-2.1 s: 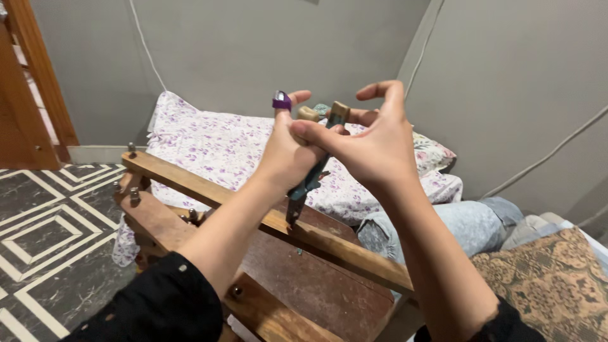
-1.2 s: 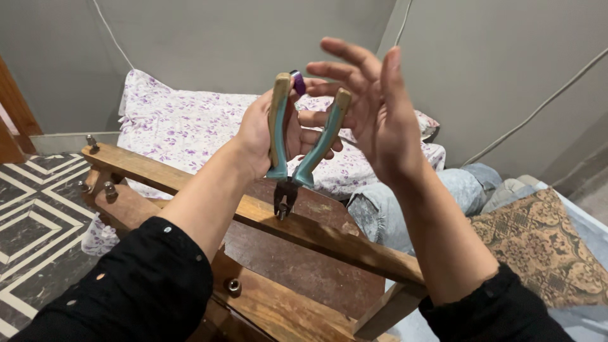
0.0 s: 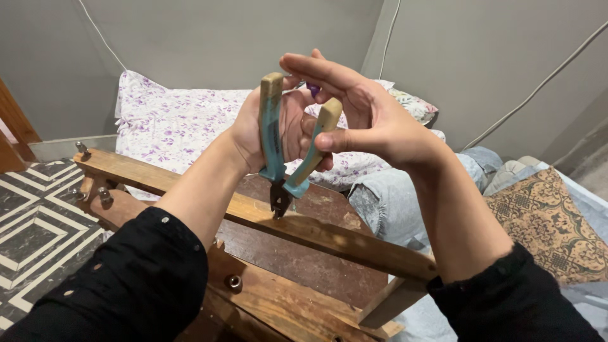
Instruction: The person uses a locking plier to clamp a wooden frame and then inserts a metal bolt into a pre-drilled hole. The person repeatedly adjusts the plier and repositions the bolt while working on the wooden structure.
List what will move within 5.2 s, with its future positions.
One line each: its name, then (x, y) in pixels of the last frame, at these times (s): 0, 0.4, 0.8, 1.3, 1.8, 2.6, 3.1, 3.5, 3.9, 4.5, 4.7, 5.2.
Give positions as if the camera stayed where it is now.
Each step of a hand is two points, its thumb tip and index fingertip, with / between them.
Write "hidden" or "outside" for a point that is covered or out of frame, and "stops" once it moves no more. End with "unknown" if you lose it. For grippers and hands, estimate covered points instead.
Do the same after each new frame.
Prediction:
teal and beige handled pliers: (288, 160) (291, 162) (297, 153) (300, 150) (292, 144) (290, 147) (293, 146) (286, 145) (288, 145) (300, 142) (294, 145) (283, 140)
metal bolt: (277, 211) (278, 214) (280, 210) (282, 205) (284, 200) hidden hidden hidden hidden hidden hidden hidden
left hand: (291, 61)/(331, 96) (289, 60)/(336, 97) (277, 49)/(329, 97) (220, 59)/(292, 81) (261, 52)/(311, 89) (260, 48)/(321, 81) (245, 80)/(287, 92) (226, 56)/(299, 88) (291, 50)/(344, 110) (288, 56)/(339, 105) (251, 50)/(313, 96) (280, 48)/(321, 115)
right hand: (317, 149)/(292, 62) (315, 164)/(281, 73) (305, 124)/(302, 72) (270, 101)/(334, 72) (336, 73)/(310, 45) (287, 135)/(287, 72) (273, 110)/(331, 77) (309, 73)/(329, 81) (318, 118)/(303, 58) (291, 102)/(329, 76) (273, 103)/(336, 81) (293, 129)/(282, 58)

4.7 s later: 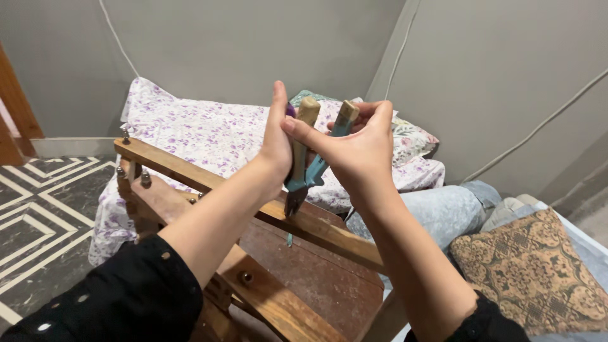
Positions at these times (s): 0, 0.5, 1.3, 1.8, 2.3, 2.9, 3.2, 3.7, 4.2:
teal and beige handled pliers: (306, 166) (297, 162) (311, 163) (304, 174) (317, 172) (302, 169) (297, 165) (306, 166) (304, 165)
left hand: (274, 77)/(326, 122) (301, 78)/(333, 141) (262, 80)/(338, 118) (302, 83)/(329, 158) (320, 95)/(344, 119) (268, 75)/(340, 111) (294, 81)/(337, 135) (303, 90)/(333, 127) (276, 75)/(306, 116)
right hand: (292, 127)/(350, 112) (312, 153)/(304, 89) (288, 132)/(356, 102) (307, 151)/(307, 90) (318, 112)/(340, 109) (318, 98)/(328, 100) (341, 99)/(324, 104) (317, 128)/(319, 86) (342, 104)/(323, 106)

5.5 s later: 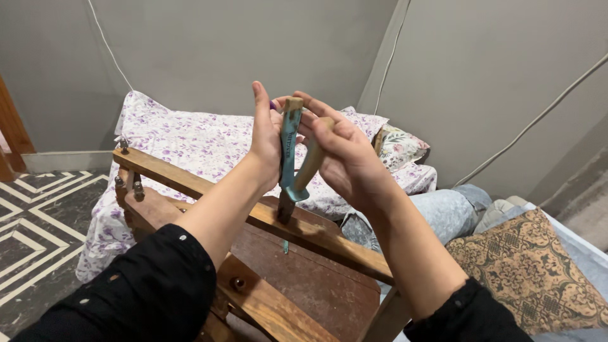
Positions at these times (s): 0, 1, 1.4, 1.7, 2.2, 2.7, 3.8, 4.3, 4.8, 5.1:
teal and beige handled pliers: (295, 168) (306, 172) (303, 172) (298, 169) (298, 173) (299, 168) (380, 194) (335, 263) (324, 265) (323, 268)
left hand: (251, 83)/(304, 103) (289, 82)/(343, 135) (295, 84)/(331, 141) (289, 83)/(338, 119) (272, 71)/(327, 122) (261, 81)/(297, 107) (237, 160)/(241, 175) (241, 190)/(238, 180) (246, 192)/(244, 190) (254, 183)/(239, 196)
right hand: (319, 125)/(293, 99) (326, 131)/(319, 95) (323, 145)/(305, 102) (298, 137)/(313, 107) (282, 125)/(338, 112) (324, 107)/(317, 107) (402, 150)/(404, 154) (364, 247)/(362, 252) (347, 264)/(350, 258) (395, 268)/(392, 260)

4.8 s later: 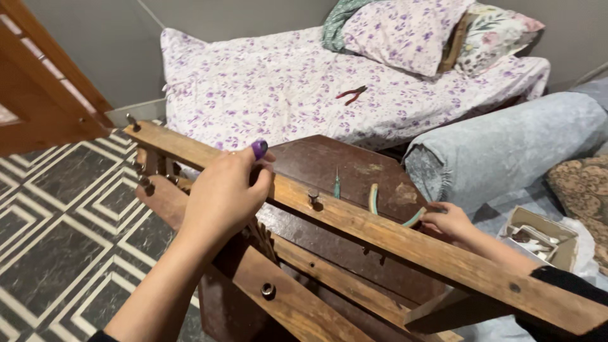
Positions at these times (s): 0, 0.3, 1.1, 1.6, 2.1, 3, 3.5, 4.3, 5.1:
teal and beige handled pliers: (385, 226) (378, 241) (378, 241) (378, 241) (378, 241) (378, 241) (378, 241) (378, 241) (382, 230)
wooden frame: (297, 198) (297, 200) (321, 197) (325, 195) (283, 214) (295, 201) (288, 199) stops
left hand: (266, 166)/(266, 161) (273, 155)/(262, 169) (307, 156)/(298, 167) (308, 161)/(303, 163) (276, 184)/(274, 174) (286, 181)/(274, 166) (283, 178)/(277, 163) (281, 172)/(267, 164) (279, 173)/(280, 168)
right hand: (420, 214)/(425, 205) (485, 227)/(482, 214) outside/(461, 320) (275, 312)/(266, 288) (484, 206)/(479, 189) (370, 207)/(365, 198) (325, 202)/(307, 178) (328, 181)/(310, 152) (423, 233)/(410, 213)

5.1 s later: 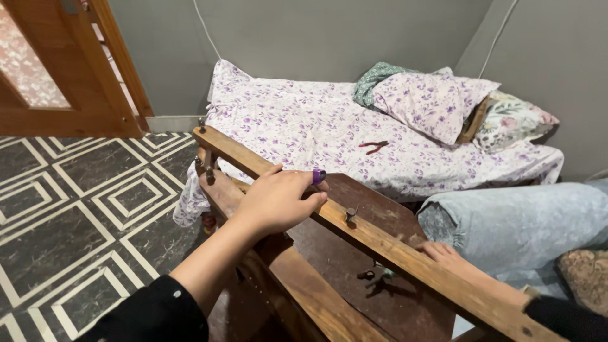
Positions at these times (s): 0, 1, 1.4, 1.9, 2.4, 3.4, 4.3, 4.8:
teal and beige handled pliers: (388, 269) (476, 209) (428, 214) (408, 213) (403, 220) (412, 224) (417, 223) (419, 225)
left hand: (319, 197)/(317, 192) (310, 178)/(326, 167) (314, 146)/(330, 147) (408, 150)/(407, 164) (447, 187)/(446, 199) (424, 204)/(451, 197) (425, 203)/(460, 192) (412, 189)/(465, 168)
right hand: (427, 278)/(416, 257) (582, 198)/(521, 203) (472, 261)/(476, 243) (446, 257)/(445, 236) (436, 257)/(436, 232) (439, 267)/(439, 242) (445, 257)/(448, 235) (440, 267)/(469, 249)

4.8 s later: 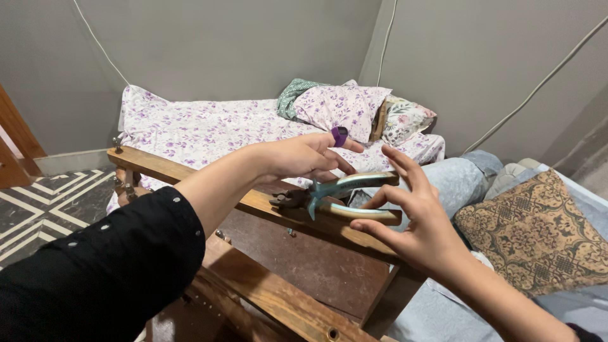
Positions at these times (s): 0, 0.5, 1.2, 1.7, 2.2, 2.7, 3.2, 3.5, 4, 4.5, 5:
teal and beige handled pliers: (333, 198) (332, 200) (330, 212) (324, 220) (313, 218) (320, 224) (315, 229) (312, 227) (315, 224) stops
left hand: (326, 173)/(364, 151) (350, 162)/(367, 153) (355, 186)/(371, 184) (233, 159)/(247, 162) (248, 217)/(256, 222) (341, 238)/(305, 222) (338, 244)/(301, 235) (335, 249)/(302, 233) (334, 254)/(304, 234) (340, 251)/(310, 229) (339, 252)/(314, 232)
right hand: (355, 230)/(373, 211) (358, 221)/(381, 177) (355, 235)/(359, 227) (352, 259)/(359, 243) (334, 253)/(333, 236) (348, 261)/(343, 240) (361, 233)/(344, 205) (338, 233)/(328, 227) (349, 227)/(339, 214) (347, 227)/(337, 215) (348, 230)/(338, 224)

